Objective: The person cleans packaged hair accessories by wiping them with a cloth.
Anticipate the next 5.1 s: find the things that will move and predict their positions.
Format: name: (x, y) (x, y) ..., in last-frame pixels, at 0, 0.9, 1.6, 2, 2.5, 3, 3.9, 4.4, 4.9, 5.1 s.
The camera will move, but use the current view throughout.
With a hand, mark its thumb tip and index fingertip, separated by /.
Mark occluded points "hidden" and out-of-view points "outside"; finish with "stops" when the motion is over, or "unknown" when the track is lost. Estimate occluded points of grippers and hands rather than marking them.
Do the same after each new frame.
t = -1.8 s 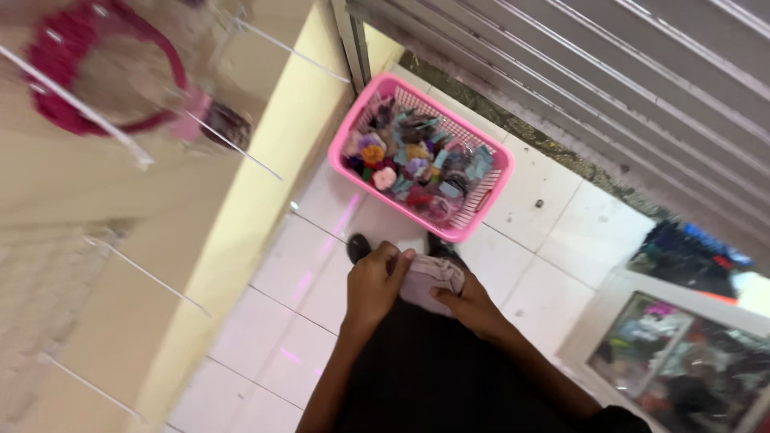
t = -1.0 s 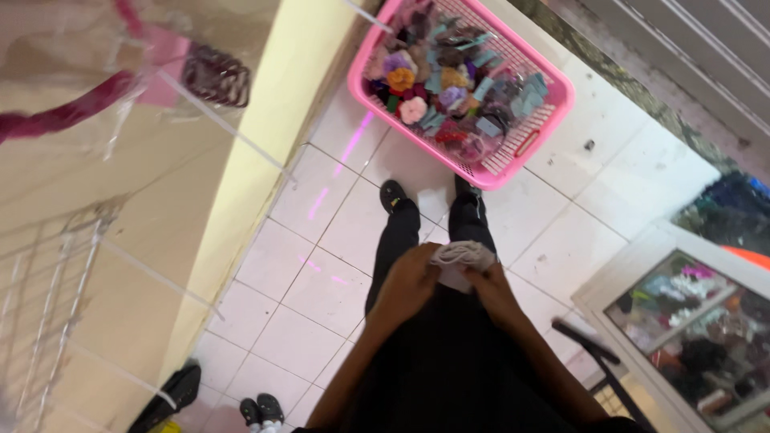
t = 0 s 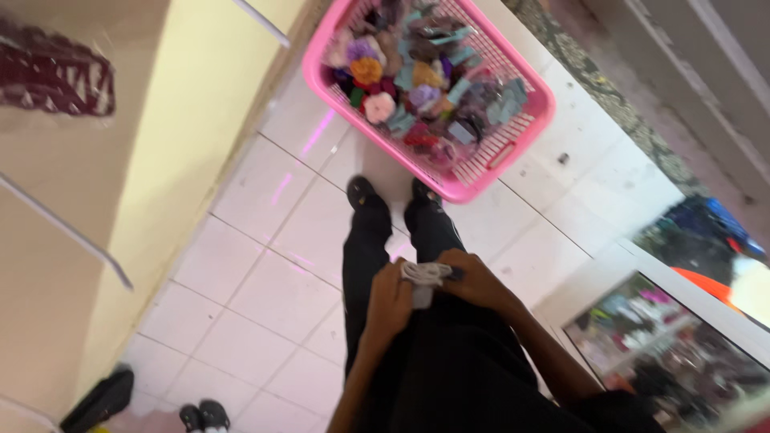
pale folded cloth: (425, 279) (348, 302) outside outside hidden hidden hidden outside outside outside
packaged purple flower hair comb: hidden hidden (428, 376) outside outside outside outside outside outside outside
packaged pink fabric flower: hidden hidden (399, 411) outside outside outside outside outside outside outside
left hand: (405, 278)/(412, 271) (343, 295)/(337, 289) outside outside outside outside outside outside outside outside
right hand: (435, 282)/(435, 271) (430, 193)/(427, 186) (508, 422)/(517, 397) outside outside outside outside outside outside outside

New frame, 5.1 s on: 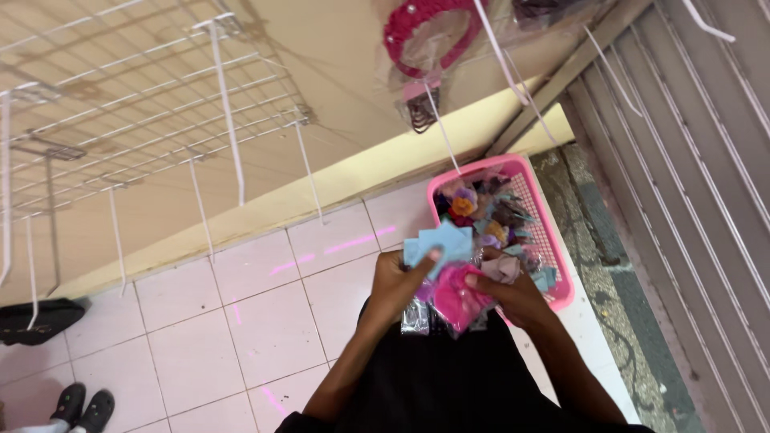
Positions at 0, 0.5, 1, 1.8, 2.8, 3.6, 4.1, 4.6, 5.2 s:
pale folded cloth: (502, 269) (556, 256) (589, 255) (594, 277) (600, 283) (621, 289) (657, 262) (636, 260) (601, 257)
packaged purple flower hair comb: (427, 286) (473, 247) (527, 244) (539, 237) (561, 244) (578, 248) (616, 203) (609, 207) (539, 228)
packaged pink fabric flower: (458, 289) (517, 254) (561, 255) (563, 261) (580, 274) (597, 279) (634, 241) (617, 240) (561, 253)
packaged dark hair clip: hidden (446, 237) (508, 223) (516, 226) (546, 217) (551, 229) (561, 208) (496, 175) (537, 204)
left hand: (435, 251)/(436, 264) (449, 227)/(454, 236) (497, 198)/(508, 204) (523, 234)/(522, 236) (546, 210)/(545, 207) (553, 234)/(562, 217) (568, 194)/(566, 201) (497, 168)/(496, 178) (552, 213)/(553, 217)
right hand: (474, 282)/(472, 257) (530, 250)/(518, 239) (558, 253)/(556, 246) (571, 268)/(572, 257) (585, 277)/(572, 258) (605, 283)/(602, 269) (640, 245)/(640, 233) (621, 246)/(624, 235) (572, 251)/(574, 239)

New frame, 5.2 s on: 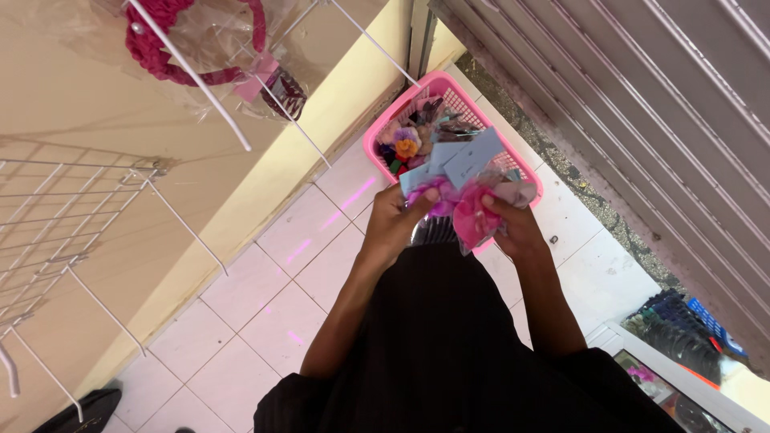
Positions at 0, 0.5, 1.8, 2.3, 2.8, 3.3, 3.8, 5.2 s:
pale folded cloth: (515, 192) (498, 220) (411, 242) (410, 228) (378, 262) (376, 301) (318, 349) (332, 370)
packaged purple flower hair comb: (438, 196) (370, 206) (364, 289) (338, 301) (320, 333) (325, 340) (316, 336) (331, 298)
packaged pink fabric flower: (475, 204) hidden hidden (389, 291) hidden hidden hidden hidden
packaged dark hair clip: (415, 184) (331, 206) hidden hidden hidden hidden hidden hidden
left hand: (431, 190)/(439, 187) (350, 205)/(354, 196) (344, 287)/(356, 271) (319, 301)/(335, 297) (306, 336)/(312, 310) (314, 335)/(331, 332) (332, 347)/(335, 334) (339, 358)/(317, 325)
right hand: (485, 198)/(485, 183) (487, 197)/(499, 203) (379, 258)/(388, 251) (411, 248)/(419, 203) (404, 265)/(391, 240) (370, 315)/(371, 273) (327, 371)/(304, 356) (350, 404)/(327, 387)

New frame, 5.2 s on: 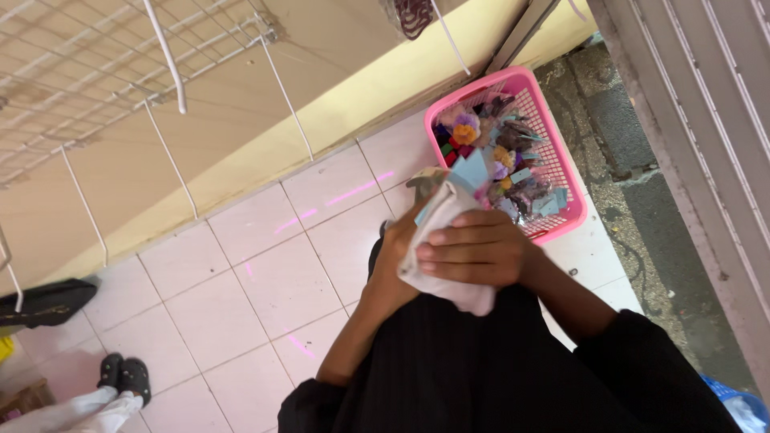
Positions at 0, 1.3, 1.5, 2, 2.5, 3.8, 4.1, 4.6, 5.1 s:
pale folded cloth: (443, 247) (488, 193) (444, 225) (411, 240) (424, 212) (410, 196) (404, 179) (418, 240) (440, 167)
packaged purple flower hair comb: (467, 178) (442, 197) (457, 166) (434, 162) (395, 161) (378, 165) (368, 153) (442, 141) (390, 180)
left hand: (447, 242)/(444, 199) (449, 228)/(454, 187) (447, 233)/(451, 203) (417, 217)/(413, 185) (401, 211)/(396, 168) (405, 204)/(377, 156) (394, 202)/(375, 161) (418, 195)/(413, 155) (395, 192)/(397, 165)
right hand: (450, 283)/(433, 260) (463, 213)/(471, 203) (436, 244)/(425, 240) (417, 230)/(406, 220) (399, 207)/(397, 197) (430, 247)/(393, 208) (392, 205)/(370, 195) (414, 232)/(392, 227) (420, 178)/(414, 146)

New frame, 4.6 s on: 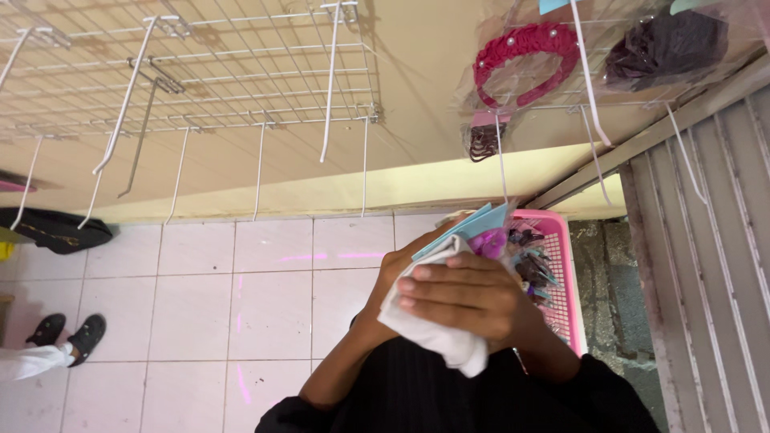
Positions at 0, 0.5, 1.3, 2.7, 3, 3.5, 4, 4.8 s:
pale folded cloth: (433, 310) (472, 258) (477, 278) (493, 283) (486, 283) (507, 266) (511, 275) (478, 289)
packaged purple flower hair comb: (479, 238) (425, 252) (407, 237) (439, 232) (434, 251) (449, 254) (455, 234) (452, 222)
left hand: (444, 272)/(451, 240) (426, 263)/(436, 242) (382, 238)/(394, 241) (412, 231)/(428, 228) (408, 249)/(418, 256) (424, 249)/(435, 234) (430, 231)/(440, 235) (428, 216)/(450, 214)
right hand: (433, 302)/(416, 290) (452, 260)/(457, 234) (445, 271)/(445, 260) (471, 280)/(481, 273) (469, 280)/(482, 277) (502, 293)/(530, 252) (500, 285)/(514, 271) (461, 301)/(461, 277)

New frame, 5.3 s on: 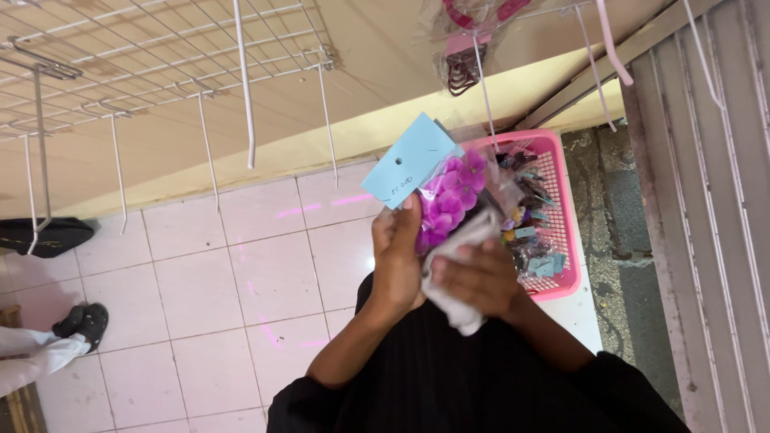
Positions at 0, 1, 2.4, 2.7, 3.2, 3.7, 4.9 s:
pale folded cloth: (460, 271) (490, 217) (442, 251) (448, 267) (449, 206) (444, 250) (482, 238)
packaged purple flower hair comb: (439, 195) (440, 196) (436, 190) (451, 198) (425, 214) (439, 189) (411, 209)
left hand: (406, 198)/(432, 191) (423, 201)/(444, 202) (442, 254)/(444, 221) (443, 260)/(457, 226) (411, 191)/(449, 192) (394, 187)/(437, 190) (343, 213)/(388, 184)
right hand: (464, 301)/(457, 281) (495, 227)/(496, 196) (431, 256)/(422, 234) (471, 299)/(437, 255) (436, 210)/(439, 176) (431, 257)/(430, 221) (443, 251)/(428, 243)

